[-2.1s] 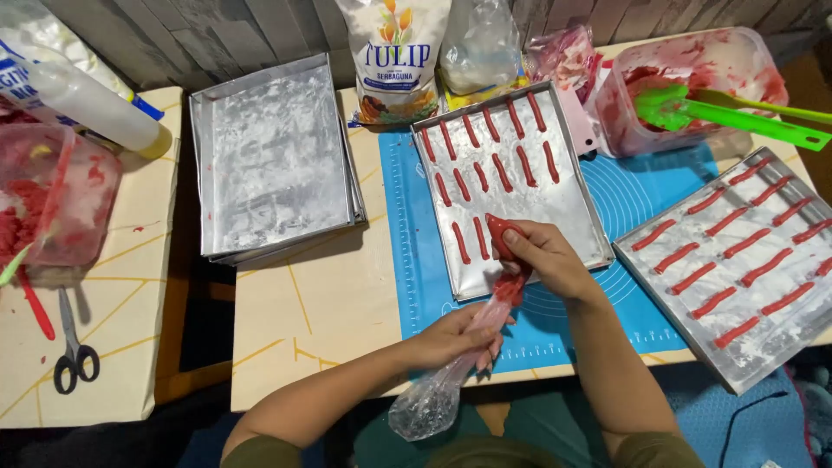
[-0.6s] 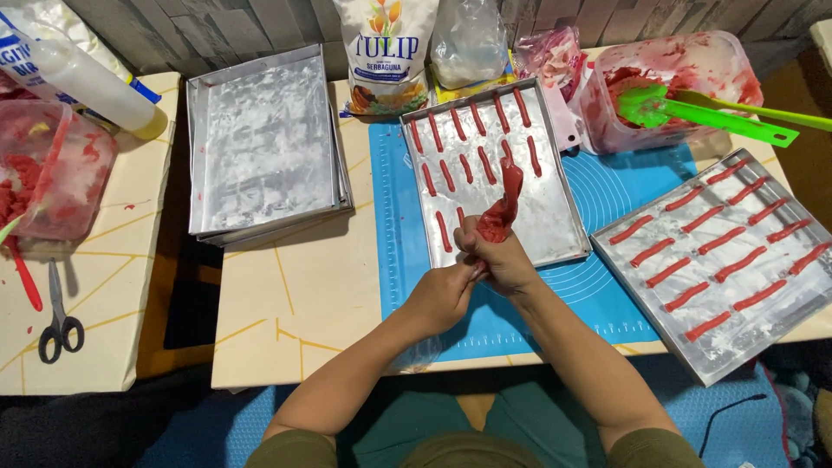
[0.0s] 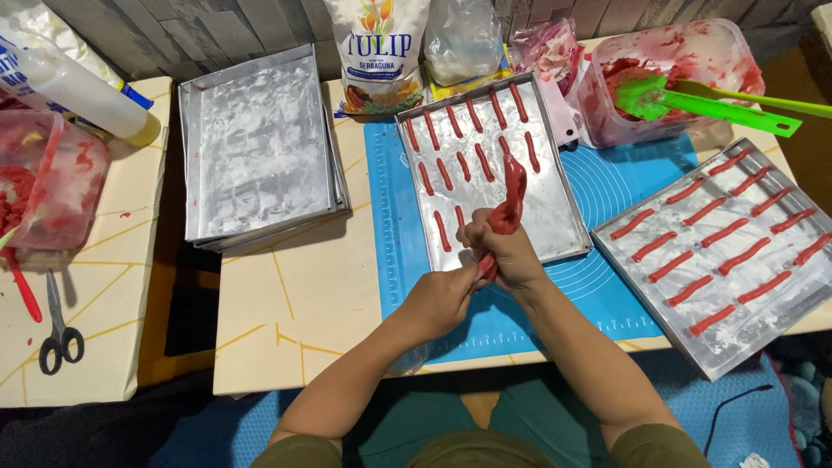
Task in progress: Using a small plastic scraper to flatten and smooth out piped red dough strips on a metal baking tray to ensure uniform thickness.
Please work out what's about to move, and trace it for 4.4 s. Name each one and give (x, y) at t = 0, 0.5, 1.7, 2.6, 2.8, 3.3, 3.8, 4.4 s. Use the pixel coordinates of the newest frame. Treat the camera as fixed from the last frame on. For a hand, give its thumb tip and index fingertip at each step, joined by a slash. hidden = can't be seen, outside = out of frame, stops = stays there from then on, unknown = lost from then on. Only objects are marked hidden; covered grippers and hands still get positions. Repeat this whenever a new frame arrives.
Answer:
clear piping bag with red dough: (489, 260) (492, 263) (501, 265) (506, 271) stops
left hand: (472, 280)/(471, 288) (468, 284)/(470, 293) (469, 291)/(472, 297) (468, 297)/(482, 295) (467, 297)/(483, 294) (467, 297)/(482, 293) (466, 300)/(485, 291) (465, 301)/(489, 285)
right hand: (469, 227)/(487, 242) (486, 215)/(496, 232) (530, 210)/(525, 224) (552, 219)/(528, 221) (554, 210)/(529, 226) (549, 227)/(529, 230) (506, 213)/(511, 204) (524, 203)/(504, 209)

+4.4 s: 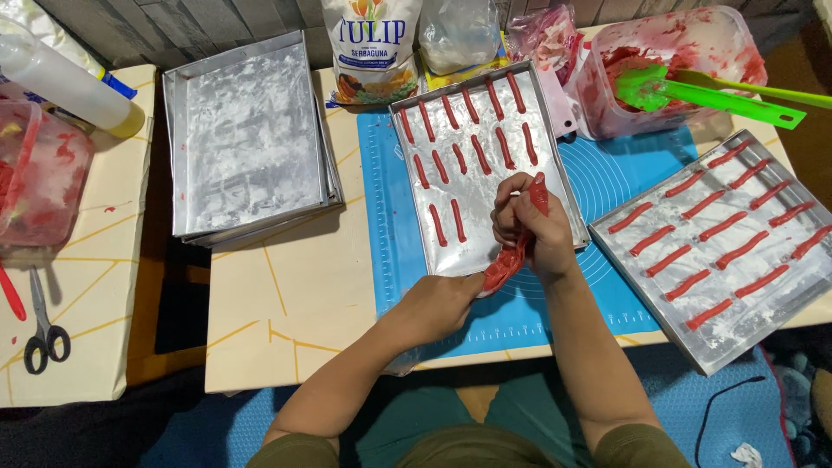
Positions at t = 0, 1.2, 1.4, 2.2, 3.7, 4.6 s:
clear piping bag with red dough: (506, 263) (511, 289) (511, 288) (512, 297) stops
left hand: (463, 291)/(487, 274) (504, 314)/(507, 316) (505, 320)/(512, 312) (499, 317)/(517, 313) stops
right hand: (524, 191)/(503, 197) (491, 227)/(485, 200) (493, 224)/(490, 199) (503, 208)/(510, 211) (496, 211)/(507, 222) (495, 212)/(506, 229)

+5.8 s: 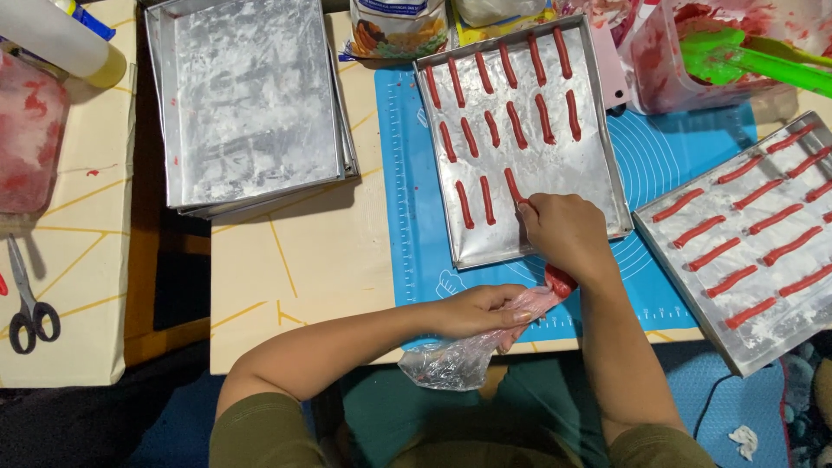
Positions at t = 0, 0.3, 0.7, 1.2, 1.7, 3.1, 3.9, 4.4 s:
clear piping bag with red dough: (546, 295) (548, 299) (550, 300) (552, 300) (550, 300) (521, 266) (547, 267) (556, 272)
right hand: (528, 202)/(533, 213) (529, 208)/(533, 220) (529, 214)/(532, 228) (526, 220)/(526, 228) (521, 224)/(527, 237) (553, 212)/(539, 192) (562, 162)/(553, 165) (555, 185)/(552, 179)

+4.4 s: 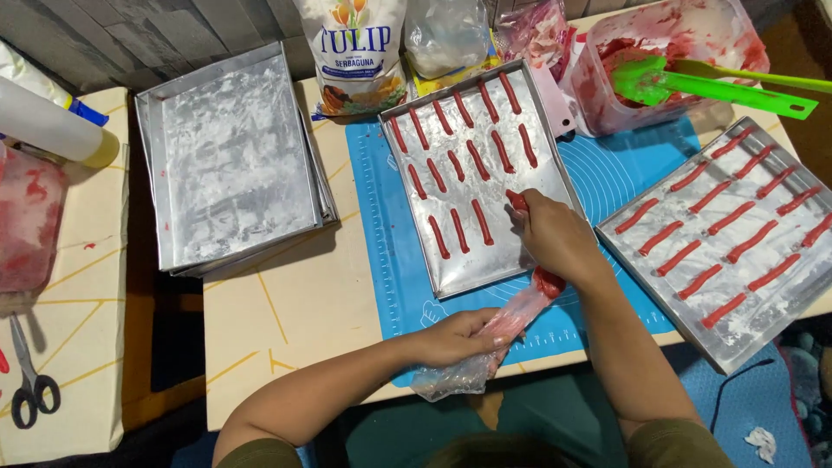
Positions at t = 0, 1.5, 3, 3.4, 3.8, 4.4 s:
clear piping bag with red dough: (537, 294) (528, 300) (542, 305) (547, 307) stops
right hand: (524, 211)/(522, 206) (507, 217)/(522, 222) (520, 228)/(526, 234) (527, 232)/(530, 236) stops

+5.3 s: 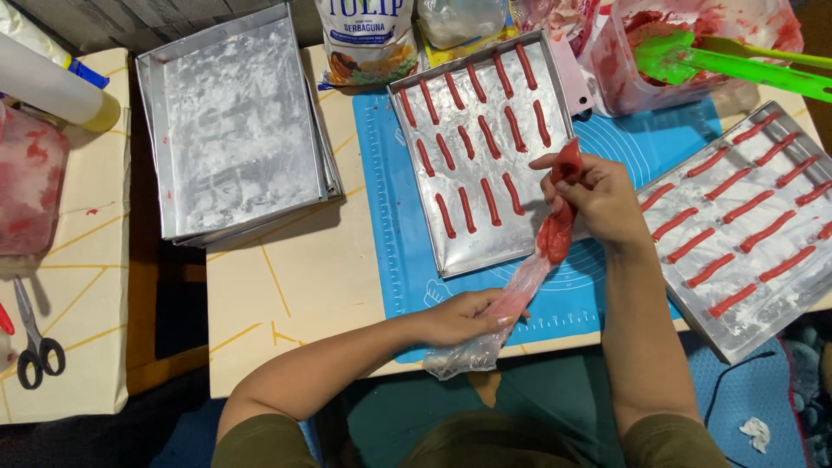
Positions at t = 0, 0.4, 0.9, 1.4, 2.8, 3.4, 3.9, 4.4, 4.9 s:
clear piping bag with red dough: (542, 260) (550, 256) (564, 276) (562, 274) (560, 275) (567, 287) (570, 291) stops
right hand: (558, 188)/(538, 165) (569, 168)/(556, 155) (553, 185)/(551, 184) (559, 187)/(562, 187) (553, 193)/(556, 200) (560, 204)/(562, 206) (565, 212)/(565, 208) (562, 214)/(565, 214) (558, 216)/(562, 220)

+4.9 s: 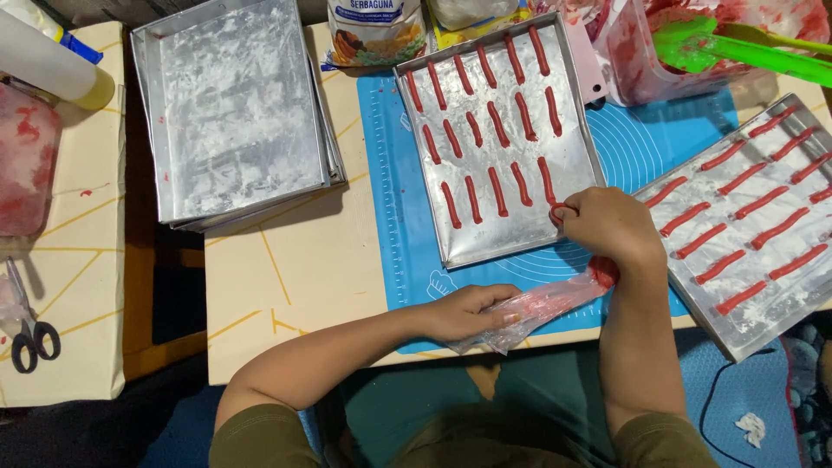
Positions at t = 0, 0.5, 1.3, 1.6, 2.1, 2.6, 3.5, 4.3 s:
clear piping bag with red dough: (581, 286) (551, 267) (498, 271) (508, 269) (513, 272) (517, 277) (525, 285) (556, 272)
left hand: (513, 318)/(525, 309) (510, 339)/(527, 304) (502, 292)/(490, 308) (505, 286)/(495, 295) (506, 289)/(498, 297) (509, 296)/(504, 305) (509, 307)/(507, 312) (519, 339)/(538, 273)
right hand: (567, 211)/(571, 215) (597, 174)/(571, 182) (478, 225)/(473, 213) (479, 225)/(507, 232) (488, 220)/(520, 230) (505, 213)/(540, 229) (536, 179)/(537, 216) (560, 194)/(552, 174)

